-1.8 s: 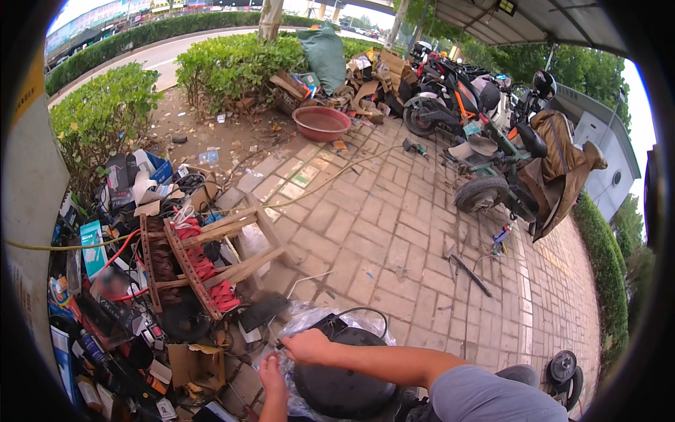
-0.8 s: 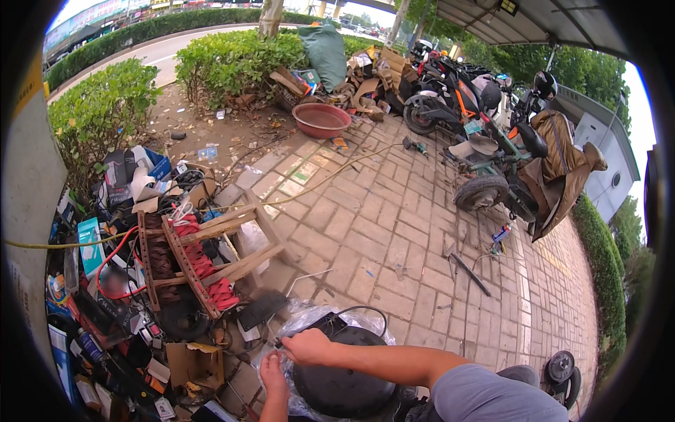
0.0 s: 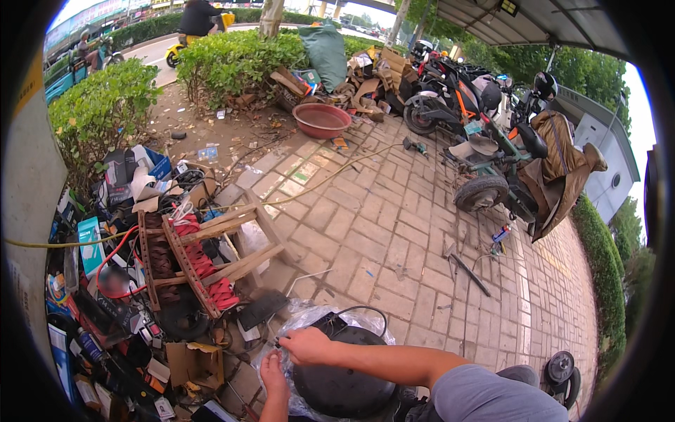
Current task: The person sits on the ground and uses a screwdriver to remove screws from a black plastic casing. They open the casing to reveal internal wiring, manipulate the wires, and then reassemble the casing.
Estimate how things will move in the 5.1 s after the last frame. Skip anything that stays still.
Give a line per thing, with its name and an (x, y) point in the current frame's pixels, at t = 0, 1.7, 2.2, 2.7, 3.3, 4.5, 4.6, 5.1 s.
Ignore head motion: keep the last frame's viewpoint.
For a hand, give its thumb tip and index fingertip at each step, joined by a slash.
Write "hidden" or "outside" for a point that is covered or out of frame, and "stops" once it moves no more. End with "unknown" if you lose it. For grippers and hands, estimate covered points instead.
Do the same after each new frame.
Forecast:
yellow and black screwdriver: (278, 343) (291, 346) (309, 344) (298, 348) (290, 352) (347, 354) (333, 368) (275, 384)
right hand: (290, 353)/(289, 344) (307, 352)/(308, 344) (329, 353)/(328, 343) (312, 356)/(311, 347) (310, 362)/(306, 354) (324, 382)/(327, 372) (313, 393)/(317, 383) (317, 414)/(315, 405)

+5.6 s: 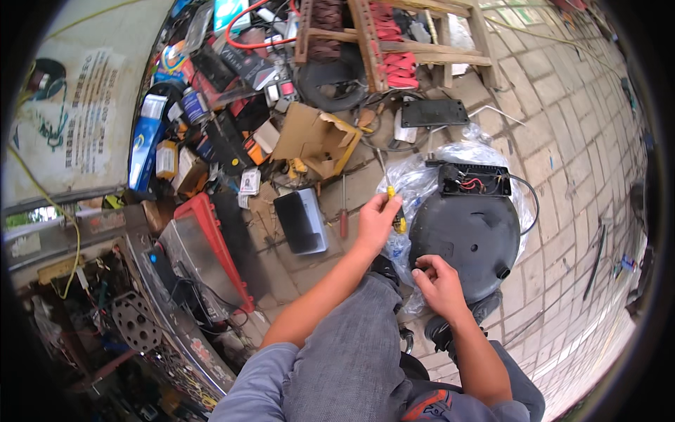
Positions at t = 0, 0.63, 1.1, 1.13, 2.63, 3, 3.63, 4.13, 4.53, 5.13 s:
yellow and black screwdriver: (393, 200) (338, 238) hidden hidden (334, 242) stops
long thin metal file: hidden hidden hidden hidden (133, 341) (133, 341) (112, 322) (124, 320) hidden hidden
left hand: (397, 198)/(398, 203) (363, 243)/(356, 241) (287, 341)/(284, 333) (283, 345)/(280, 336) (154, 348)/(161, 346) (146, 342)/(148, 338) (125, 330)/(125, 327) (132, 316)/(131, 314) (129, 322)/(127, 321) (125, 328)/(124, 327)
right hand: (417, 275)/(420, 265) (401, 297)/(403, 287) (392, 360)/(397, 350) (398, 363)/(404, 353) unknown

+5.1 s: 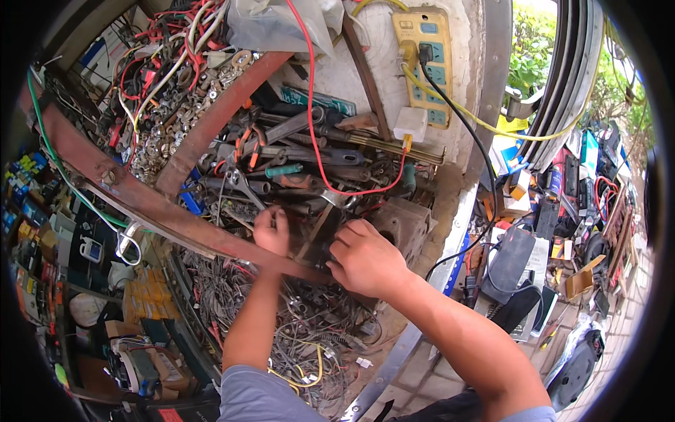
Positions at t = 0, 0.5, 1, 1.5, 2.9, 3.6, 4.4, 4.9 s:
orange-handled long-nose pliers: (249, 142) (249, 142) (245, 144) (244, 149) (357, 308) hidden (568, 359) (559, 351)
left hand: (276, 211)/(272, 207) (265, 195)/(245, 181) (262, 157)/(251, 149) (274, 149)/(270, 149) (349, 418)/(358, 403) (568, 408)/(569, 395) (581, 350)/(575, 351) (579, 356)/(573, 357)
right hand: (334, 268)/(341, 255) (332, 266)/(338, 256) (335, 265)/(341, 255) (336, 262)/(342, 254) (404, 354)/(407, 320) unknown

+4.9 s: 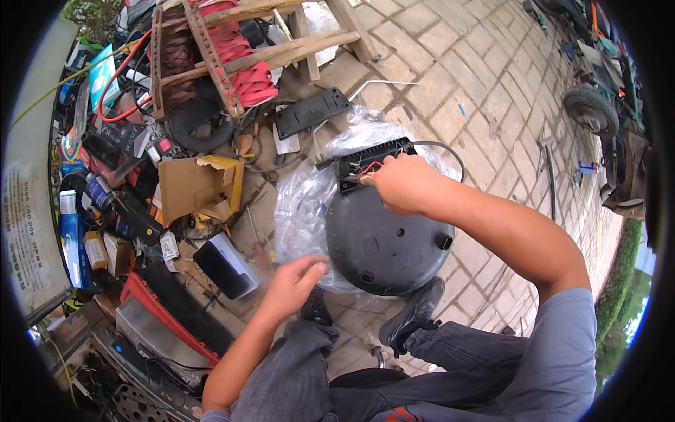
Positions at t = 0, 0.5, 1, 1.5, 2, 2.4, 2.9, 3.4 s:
orange-handled long-nose pliers: (364, 178) (355, 180) (357, 177) (358, 174) (253, 201) (247, 192) (366, 225) (354, 208)
left hand: (323, 267)/(326, 262) (328, 265)/(332, 261) (325, 263)/(331, 259) (318, 260)/(326, 255) (303, 254)/(311, 252) (294, 255)/(303, 253) (297, 251)/(306, 248) (305, 257)/(312, 253)
right hand: (389, 192)/(387, 187) (377, 187)/(375, 170) (367, 189)/(364, 170) (390, 182)/(382, 167) (281, 210)/(262, 197) (265, 208)/(252, 191) (360, 251)/(357, 247) (354, 227)/(352, 232)

